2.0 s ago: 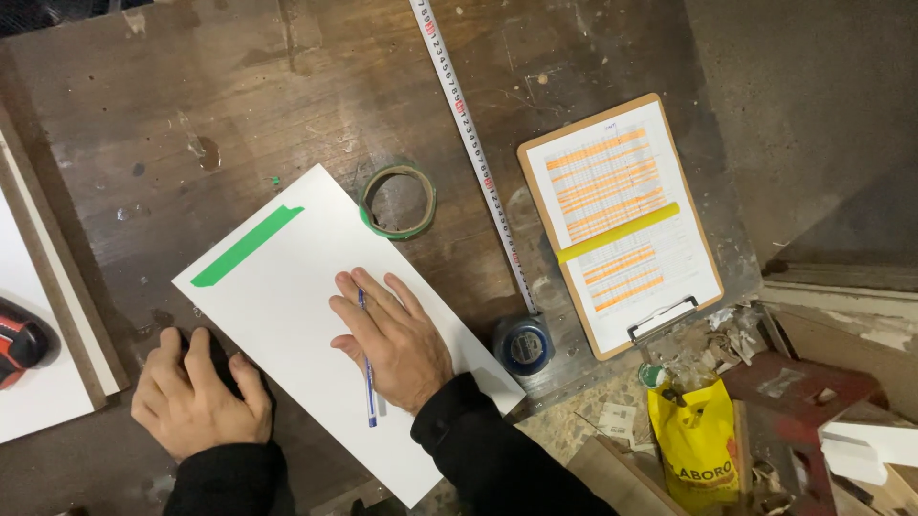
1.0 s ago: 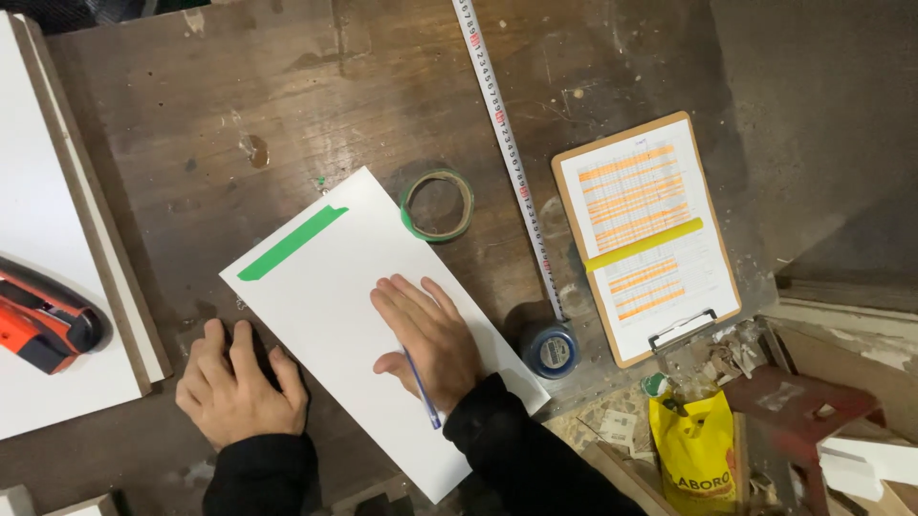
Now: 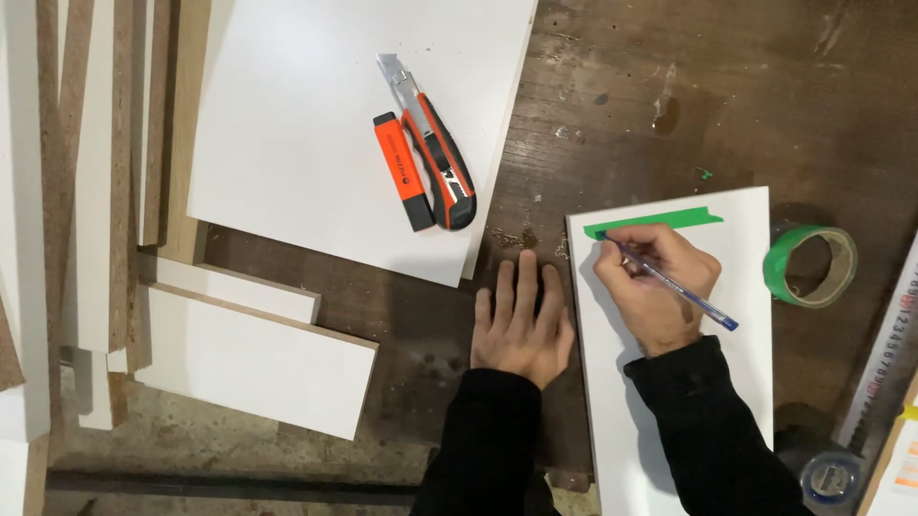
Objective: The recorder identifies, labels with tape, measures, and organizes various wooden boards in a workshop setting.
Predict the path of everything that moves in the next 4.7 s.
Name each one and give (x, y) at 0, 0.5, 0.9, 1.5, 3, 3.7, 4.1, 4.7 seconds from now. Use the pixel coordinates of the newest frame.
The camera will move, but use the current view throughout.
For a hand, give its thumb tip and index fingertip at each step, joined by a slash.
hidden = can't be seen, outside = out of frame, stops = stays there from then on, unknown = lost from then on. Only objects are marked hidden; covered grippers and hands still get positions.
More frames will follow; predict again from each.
right hand: (607, 241)/(617, 234) (603, 236)/(611, 231) (603, 234)/(612, 229) (607, 234)/(616, 229) (614, 230)/(625, 231) (617, 230)/(629, 232) (626, 231)/(634, 231) (624, 231)/(634, 229)

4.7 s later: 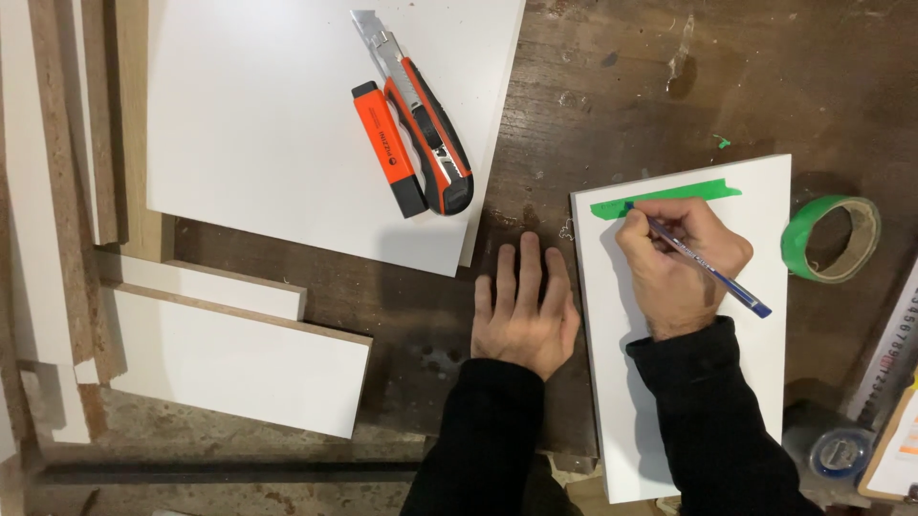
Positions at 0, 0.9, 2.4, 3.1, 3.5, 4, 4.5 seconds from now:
blue ballpoint pen: (697, 259) (704, 261) (717, 260) (724, 260) (740, 260) (728, 259) (731, 258)
right hand: (635, 211)/(645, 209) (643, 207)/(650, 209) (655, 208)/(661, 216) (662, 206)/(665, 211) (674, 211)/(678, 213) stops

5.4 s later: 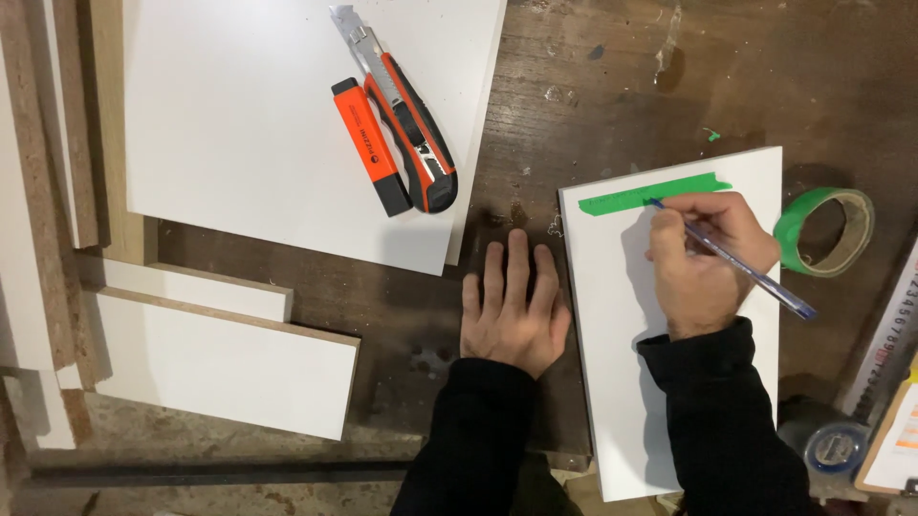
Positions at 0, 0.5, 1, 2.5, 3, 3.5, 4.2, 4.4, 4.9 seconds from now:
blue ballpoint pen: (730, 259) (703, 258) (702, 256) (653, 279) (658, 263) outside outside stops
left hand: (556, 293)/(540, 247) (553, 292)/(540, 247) (553, 289)/(540, 246) (562, 294)/(552, 262) (555, 291)/(543, 251) (591, 319)/(580, 286) (743, 342)/(739, 306) stops
right hand: (670, 209)/(671, 212) (650, 215)/(661, 210) (652, 209)/(664, 207) outside (666, 325)/(711, 336) outside outside outside outside

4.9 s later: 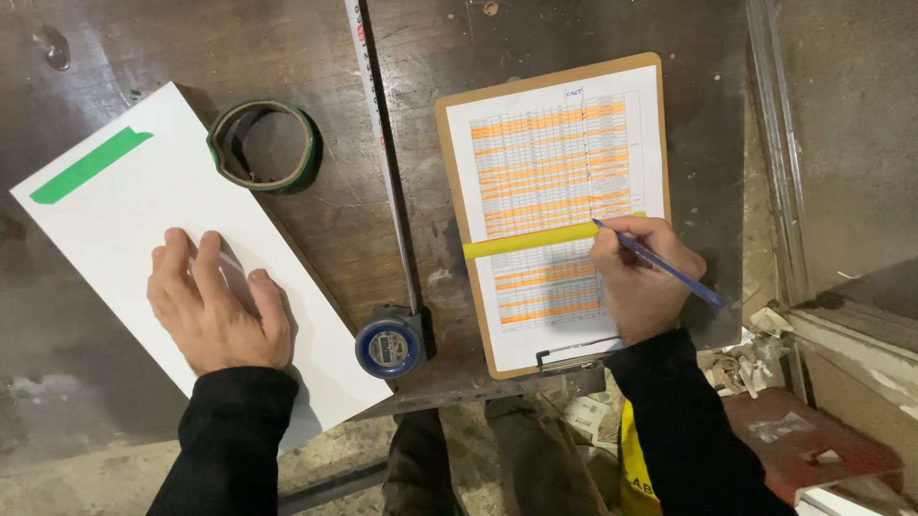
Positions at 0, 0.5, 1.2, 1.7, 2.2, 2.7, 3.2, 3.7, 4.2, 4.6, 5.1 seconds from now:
blue ballpoint pen: (658, 262) (660, 262) (550, 218) (393, 250) (369, 251) stops
orange highlighter: outside outside outside outside outside outside (640, 312) (753, 273) (660, 248) stops
left hand: (257, 275)/(213, 245) (259, 275)/(214, 243) (246, 273)/(191, 235) (242, 279)/(188, 238) outside outside (451, 452)/(492, 445) (563, 335)/(571, 290) (554, 293)/(554, 253) (553, 289)/(549, 247) (554, 292)/(552, 246)
right hand: (602, 229)/(611, 228) (605, 227)/(613, 226) (502, 256)/(524, 270) (345, 338)/(392, 344) (48, 433)/(95, 410) outside (681, 316)/(639, 312) (755, 259)/(752, 259) (642, 264)/(645, 231) (647, 255)/(645, 224) (652, 254)/(658, 222)

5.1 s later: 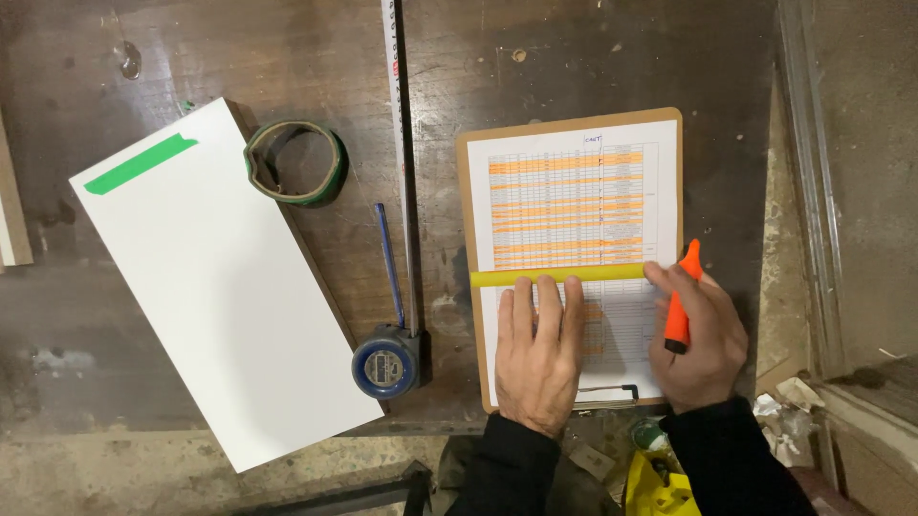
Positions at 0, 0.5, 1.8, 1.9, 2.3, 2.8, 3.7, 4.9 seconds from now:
orange highlighter: (683, 297) (702, 296) (561, 238) (555, 238) (548, 247) (543, 246) (569, 247) (657, 236)
right hand: (670, 299)/(678, 267) (679, 301)/(699, 265) (536, 247)/(539, 241) (530, 248)/(536, 242) (521, 253)/(529, 246) (513, 256)/(527, 246) (536, 254)/(551, 245) (624, 249)/(644, 244)

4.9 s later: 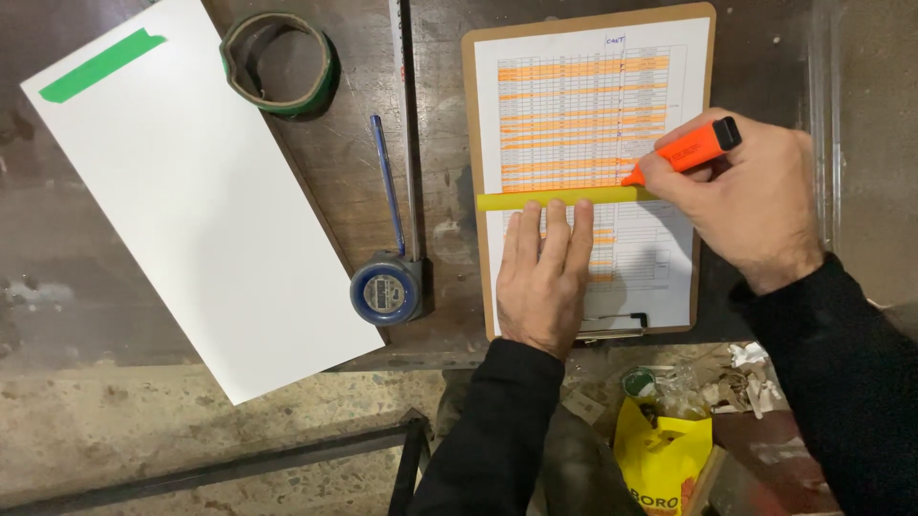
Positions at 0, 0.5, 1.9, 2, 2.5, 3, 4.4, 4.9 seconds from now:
white board with green tape label: (205, 193) (205, 193) (205, 193) (205, 193) (205, 193) (205, 193) (276, 238) outside
orange highlighter: (683, 152) (711, 149) (755, 200) (755, 201) (751, 203) (711, 410) (562, 202) hidden
yellow straightedge strip: (571, 196) (575, 196) (583, 224) (585, 225) (587, 224) (581, 220) (581, 220) hidden
left hand: (573, 247)/(583, 201) (569, 248)/(580, 200) (583, 252)/(589, 223) (584, 255)/(591, 223) (583, 261)/(600, 221) (576, 443)/(514, 311) (235, 363)/(256, 395) outside
right hand: (648, 163)/(669, 159) (680, 157)/(701, 163) (733, 212)/(763, 175) (733, 213)/(762, 176) (710, 233)/(750, 191) (848, 424)/(727, 428) (395, 304)/(425, 304) unknown

